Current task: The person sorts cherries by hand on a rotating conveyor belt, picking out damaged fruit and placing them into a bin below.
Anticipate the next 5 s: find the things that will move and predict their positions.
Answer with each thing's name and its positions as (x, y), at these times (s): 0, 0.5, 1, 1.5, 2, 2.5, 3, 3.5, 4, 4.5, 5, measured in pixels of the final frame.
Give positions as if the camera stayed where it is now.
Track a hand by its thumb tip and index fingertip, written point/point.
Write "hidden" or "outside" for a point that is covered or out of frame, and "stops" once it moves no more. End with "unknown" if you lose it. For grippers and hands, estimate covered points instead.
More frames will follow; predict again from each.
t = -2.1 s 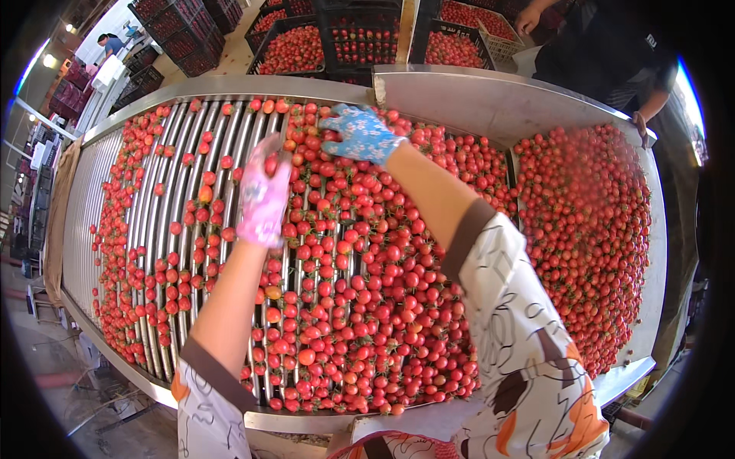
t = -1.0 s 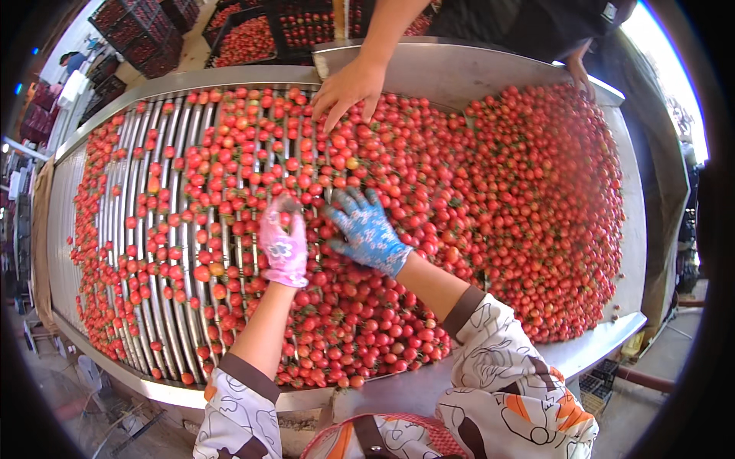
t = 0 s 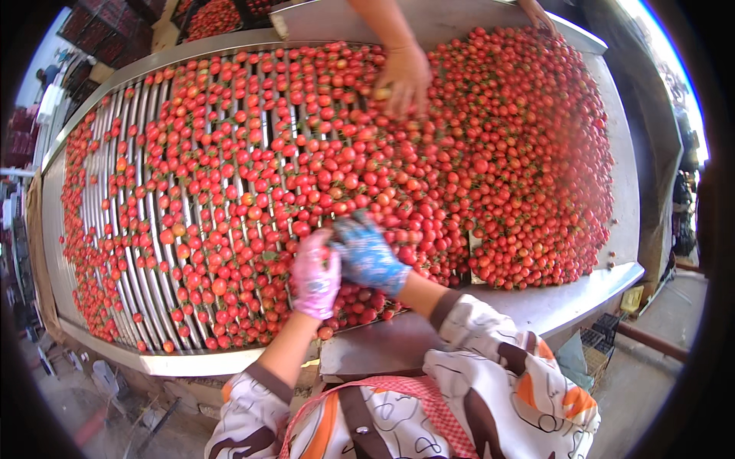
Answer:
handful of red cherry tomatoes: hidden hidden hidden hidden hidden hidden (360, 266) (309, 362) hidden hidden hidden
left hand: (333, 248)/(329, 232) (380, 249)/(376, 228) (346, 286)/(345, 273) (422, 264)/(427, 247) (363, 214)/(363, 198) (448, 286)/(454, 270) (348, 254)/(361, 248) (303, 353)/(307, 352) (245, 376)/(249, 380) (262, 245)/(271, 222) (262, 247)/(257, 230)
right hand: (337, 259)/(333, 239) (426, 261)/(425, 238) (358, 315)/(346, 300) (472, 265)/(469, 245) (383, 227)/(381, 199) (458, 227)/(455, 208) (377, 229)/(368, 213) (371, 265)/(358, 237) (472, 231)/(470, 210) (434, 279)/(426, 262) (479, 247)/(478, 233)

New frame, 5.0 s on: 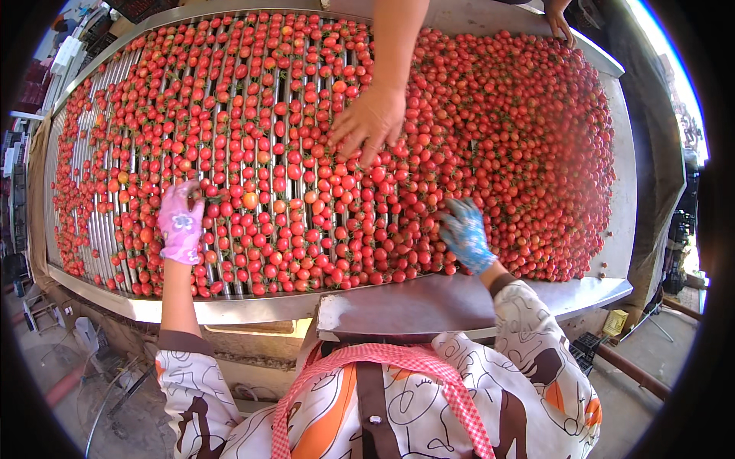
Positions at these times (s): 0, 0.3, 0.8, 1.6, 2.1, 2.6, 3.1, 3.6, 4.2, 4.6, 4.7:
handful of red cherry tomatoes: (211, 208) (190, 234) (217, 250) (267, 277) (263, 345) hidden hidden hidden hidden hidden hidden
left hand: (197, 202)/(193, 185) (173, 221)/(178, 208) (361, 212)/(359, 202) (248, 262)/(266, 255) (253, 331)/(258, 329) (231, 324)/(208, 330) (431, 259)/(433, 227) (447, 256)/(451, 242) (389, 210)/(391, 191) (222, 122)/(210, 111) (230, 117)/(214, 106)
right hand: (437, 231)/(437, 215) (378, 196)/(370, 173) (459, 218)/(462, 200) (426, 277)/(414, 260) (423, 268)/(417, 261) (412, 231)/(407, 206) (441, 211)/(434, 191) (477, 234)/(477, 214) (483, 253)/(480, 234) (453, 252)/(451, 231) (433, 256)/(429, 232)

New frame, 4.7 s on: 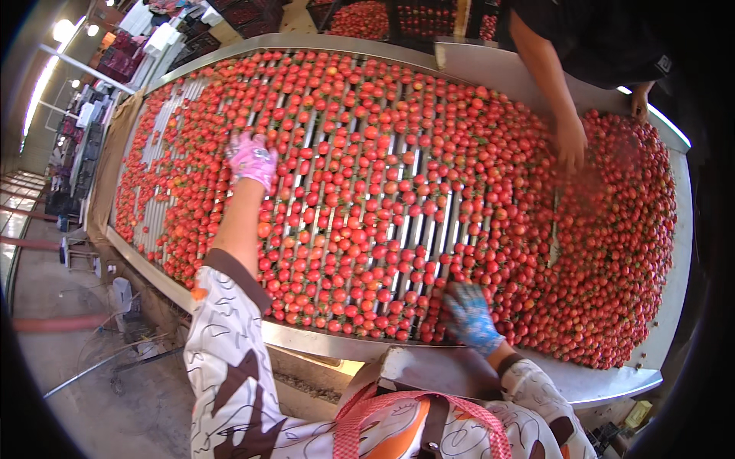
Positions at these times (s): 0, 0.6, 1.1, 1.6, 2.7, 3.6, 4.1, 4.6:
red cherry tomato: hidden hidden hidden hidden hidden hidden (494, 221) (473, 257)
left hand: (274, 152)/(261, 140) (233, 141)/(235, 136) (257, 343)/(265, 333) (273, 349)/(270, 349) (460, 341)/(464, 327) (495, 316)/(504, 301) (490, 230)/(492, 215) (511, 215)/(507, 213)
right hand: (451, 323)/(450, 297) (506, 310)/(512, 289) (517, 271)/(519, 255) (479, 283)/(481, 270) (542, 323)/(545, 302) (522, 266)/(530, 246) (518, 269)/(520, 251) (539, 270)/(549, 249)

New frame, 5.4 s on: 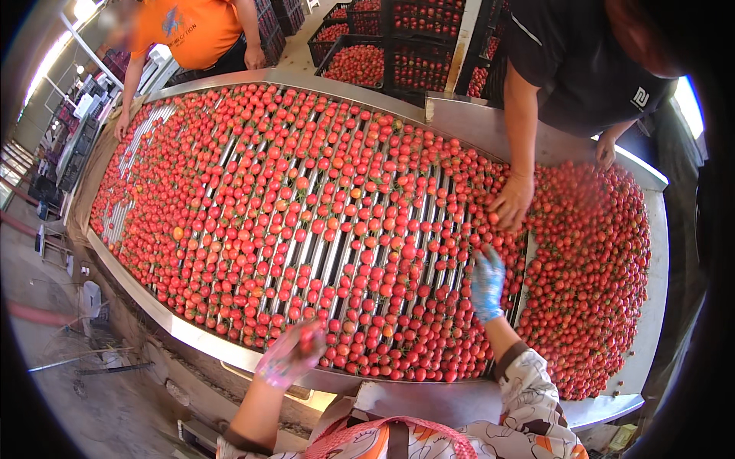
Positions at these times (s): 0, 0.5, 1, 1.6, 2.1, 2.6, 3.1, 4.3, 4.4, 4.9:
left hand: (303, 320)/(306, 329) (223, 385)/(226, 387) (371, 313)/(361, 281) (465, 340)/(469, 311) (463, 276)/(466, 250) (420, 371)/(430, 336) (484, 371)/(490, 350) (456, 329)/(459, 302) (467, 335)/(473, 307) (475, 348)/(486, 322)
right hand: (470, 265)/(475, 250) (371, 225)/(373, 197) (473, 288)/(481, 262) (471, 256)/(482, 234) (511, 284)/(522, 266) (488, 349)/(491, 329) (471, 342)/(476, 320) (492, 345)/(497, 323) (503, 346)/(509, 327) (500, 283)/(509, 267)

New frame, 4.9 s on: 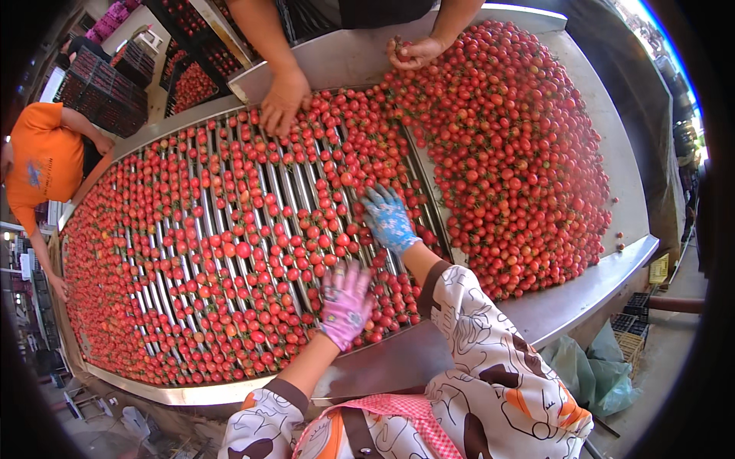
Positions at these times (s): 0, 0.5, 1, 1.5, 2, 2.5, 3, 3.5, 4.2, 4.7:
handful of red cherry tomatoes: hidden hidden hidden (228, 153) (210, 185) (221, 184) (243, 322) (297, 411) hidden hidden
left hand: (371, 301)/(363, 270) (414, 298)/(409, 274) (227, 174)/(235, 165) (222, 157)/(218, 151) (209, 185)/(208, 181) (223, 188)/(219, 177) (234, 321)/(238, 309) (281, 407)/(286, 405) (395, 312)/(388, 279) (417, 297)/(410, 271)
right hand: (364, 218)/(362, 196) (412, 246)/(412, 223) (433, 282)/(430, 252) (410, 295)/(401, 267) (434, 290)/(424, 266) (435, 284)/(428, 257) (413, 253)/(409, 226) (434, 237)/(430, 211) (438, 285)/(421, 271) (427, 242)/(420, 219)

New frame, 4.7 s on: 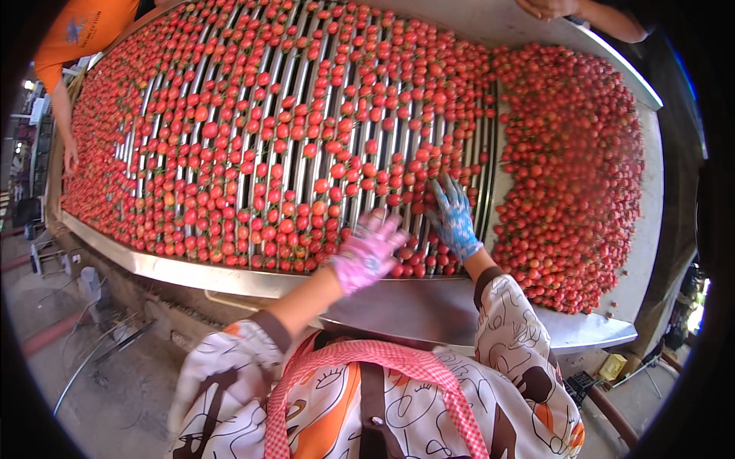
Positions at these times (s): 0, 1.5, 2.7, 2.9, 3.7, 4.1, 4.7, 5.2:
left hand: (392, 264)/(398, 233) (360, 250)/(366, 222) (390, 287)/(405, 275) (390, 288)/(405, 278) (398, 310)/(409, 296) (412, 308)/(419, 294) (419, 307)/(428, 293) (430, 311)/(438, 297)
right hand: (432, 212)/(436, 183) (427, 263)/(416, 258) (507, 295)/(505, 291) (507, 297)/(505, 294) (500, 324)/(495, 301) (502, 327)/(502, 301) (504, 325)/(506, 300) (487, 214)/(490, 213)

